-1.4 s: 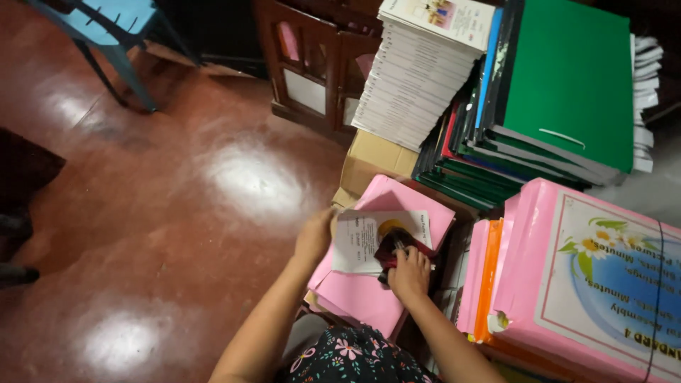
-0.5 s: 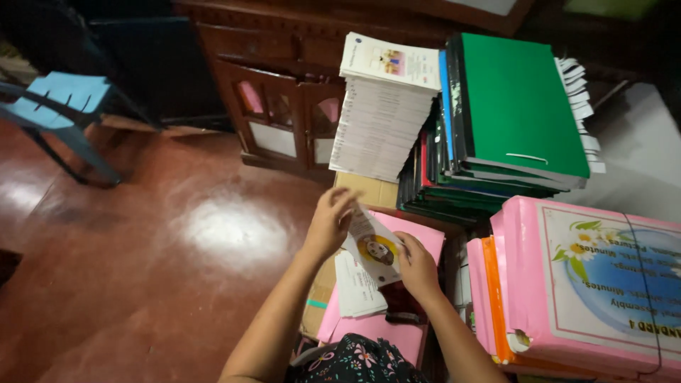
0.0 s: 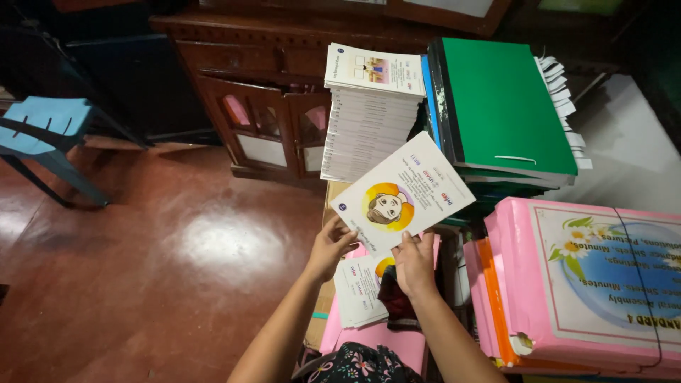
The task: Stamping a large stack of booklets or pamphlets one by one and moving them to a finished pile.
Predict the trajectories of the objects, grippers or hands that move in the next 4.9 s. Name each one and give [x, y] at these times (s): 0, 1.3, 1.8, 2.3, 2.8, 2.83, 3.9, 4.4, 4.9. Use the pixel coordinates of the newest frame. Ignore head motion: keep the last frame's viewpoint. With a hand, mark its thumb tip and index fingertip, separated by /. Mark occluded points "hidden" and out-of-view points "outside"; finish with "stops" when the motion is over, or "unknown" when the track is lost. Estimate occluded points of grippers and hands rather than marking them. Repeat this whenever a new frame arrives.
dark red plaid cloth: [396, 298] [396, 298] [396, 298] [396, 298] [396, 298] [396, 298] [391, 289] [369, 314] [372, 294]
white booklet with girl's face: [402, 195] [376, 62] [384, 31] [391, 15] [390, 12] [390, 13] [442, 121] stops
left hand: [355, 233]/[344, 213] [327, 125]/[319, 109] [330, 91]/[322, 85] [335, 90]/[333, 78] [334, 98]/[336, 71] [334, 100]/[336, 72] [354, 265]/[340, 230] [363, 326]/[336, 281] [367, 331]/[341, 281]
right hand: [405, 234]/[417, 220] [410, 137]/[417, 141] [413, 113]/[417, 116] [409, 112]/[436, 100] [404, 120]/[432, 94] [404, 121]/[433, 94] [386, 272]/[397, 251] [360, 307]/[368, 282] [369, 282]/[386, 258]

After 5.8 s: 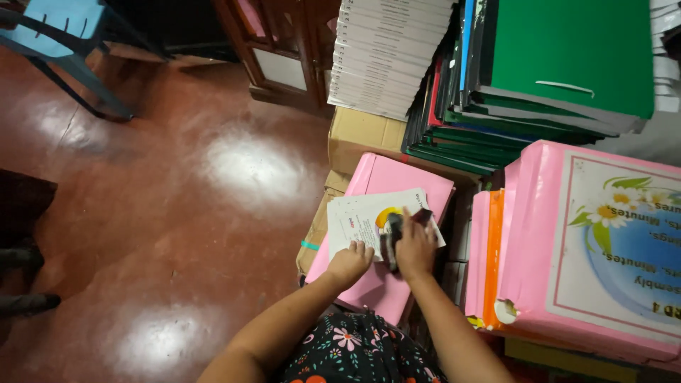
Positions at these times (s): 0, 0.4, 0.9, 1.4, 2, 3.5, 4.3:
dark red plaid cloth: [402, 236] [416, 215] [387, 197] [394, 189] [394, 196] [397, 231] [403, 217]
white booklet with girl's face: [379, 223] [376, 232] [370, 207] [372, 214] [373, 218] [345, 185] [317, 132]
left hand: [364, 256]/[366, 250] [344, 237]/[356, 225] [340, 218]/[336, 203] [339, 222]/[338, 202] [343, 226]/[344, 204] [307, 173]/[295, 143] [279, 140]/[282, 124]
right hand: [403, 240]/[406, 207] [424, 219]/[445, 191] [388, 208]/[383, 183] [377, 196]/[379, 175] [371, 202]/[383, 185] [370, 178]/[365, 170] [329, 177]/[344, 156]

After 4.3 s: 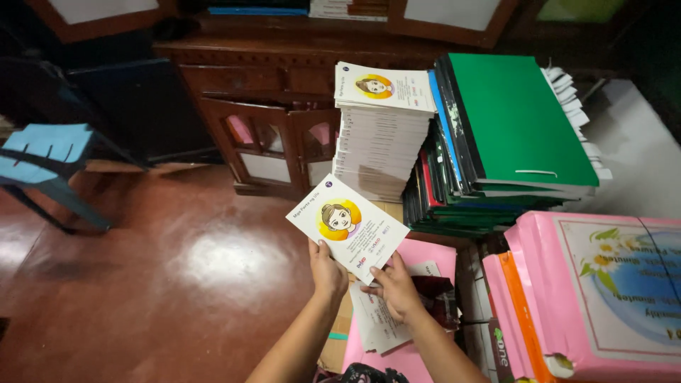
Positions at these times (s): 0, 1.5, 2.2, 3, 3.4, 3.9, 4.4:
white booklet with girl's face: [348, 228] [383, 164] [380, 127] [380, 102] stops
left hand: [321, 242]/[318, 226] [349, 185]/[335, 169] [346, 143]/[333, 127] [346, 119]/[339, 100] [353, 122]/[343, 94] [360, 142]/[338, 113] [368, 251]/[358, 226]
right hand: [374, 271]/[380, 247] [434, 200]/[441, 189] [425, 156]/[432, 148] [422, 132]/[441, 118] [417, 132]/[443, 113] [411, 156]/[436, 131] [414, 268]/[413, 242]

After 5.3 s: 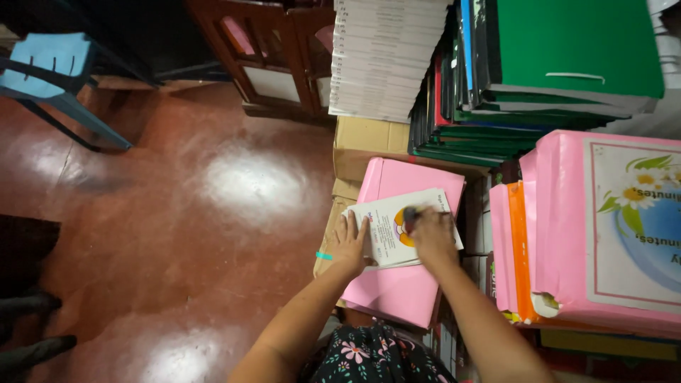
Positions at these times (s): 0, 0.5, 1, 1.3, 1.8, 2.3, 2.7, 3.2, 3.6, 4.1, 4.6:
dark red plaid cloth: [417, 221] [410, 211] [403, 260] [433, 239] [465, 225] [477, 221] [337, 248] [360, 169] [390, 163] [437, 214] [379, 182]
white booklet with girl's face: [399, 227] [399, 227] [399, 227] [399, 227] [406, 240] [376, 196] [363, 192] [360, 198] [371, 205] [392, 193] [390, 200]
left hand: [373, 263]/[365, 217] [375, 265]/[365, 218] [385, 292]/[388, 235] [385, 285]/[395, 247] [384, 254]/[380, 248] [352, 226]/[357, 214] [306, 192]/[352, 194] [307, 192]/[337, 184] [328, 202]/[349, 206] [360, 213]/[330, 164] [349, 186]/[385, 190]
right hand: [414, 232]/[420, 219] [401, 222]/[418, 199] [401, 276]/[397, 255] [428, 257]/[432, 243] [463, 236]/[465, 235] [470, 228]/[471, 231] [337, 262]/[339, 239] [343, 195]/[366, 176] [380, 192]/[390, 164] [412, 202]/[427, 190] [356, 223]/[379, 186]

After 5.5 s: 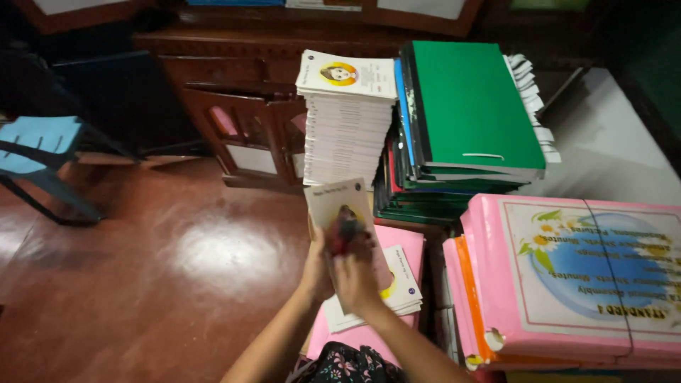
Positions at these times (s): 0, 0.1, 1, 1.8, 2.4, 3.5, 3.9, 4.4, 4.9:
dark red plaid cloth: [345, 232] [340, 239] [362, 283] [364, 277] stops
white booklet with girl's face: [347, 236] [345, 232] [332, 209] [342, 150] [346, 97] [351, 74] [352, 75] stops
left hand: [311, 213]/[347, 213] [313, 224]/[344, 224] [303, 212]/[302, 208] [291, 176]/[272, 161] [302, 109]/[287, 95] [309, 92]/[298, 71] [312, 103]/[294, 69] [325, 149]/[298, 118] [336, 224]/[323, 196]
right hand: [336, 262]/[342, 271] [331, 264]/[335, 236] [351, 286]/[350, 269] [380, 196]/[383, 181] [382, 127]/[397, 114] [376, 113]/[406, 90] [376, 118]/[407, 91] [370, 161]/[396, 127] [372, 252]/[377, 222]

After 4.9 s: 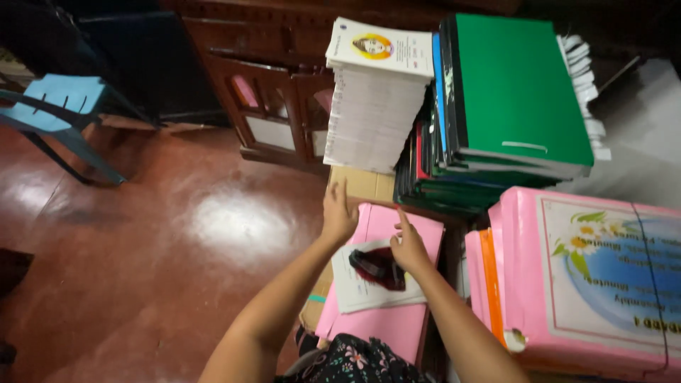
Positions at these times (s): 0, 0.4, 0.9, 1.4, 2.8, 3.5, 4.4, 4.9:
dark red plaid cloth: [378, 267] [376, 275] [374, 292] [381, 301] [370, 293] [383, 285] [389, 282] [349, 255]
white booklet with girl's face: [378, 277] [378, 277] [387, 278] [386, 277] [379, 282] [382, 280] [377, 280] [377, 256]
left hand: [356, 209]/[344, 178] [356, 298]/[330, 268] [349, 303]/[329, 290] [350, 298]/[336, 288] [345, 273]/[346, 268] [356, 266]/[344, 251] [355, 253]/[356, 248] [337, 237]/[359, 242]
right hand: [393, 240]/[399, 210] [369, 304]/[366, 281] [376, 327]/[368, 302] [380, 323]/[384, 292] [368, 303]/[375, 302] [386, 289]/[394, 281] [396, 287]/[405, 281] [339, 272]/[351, 254]

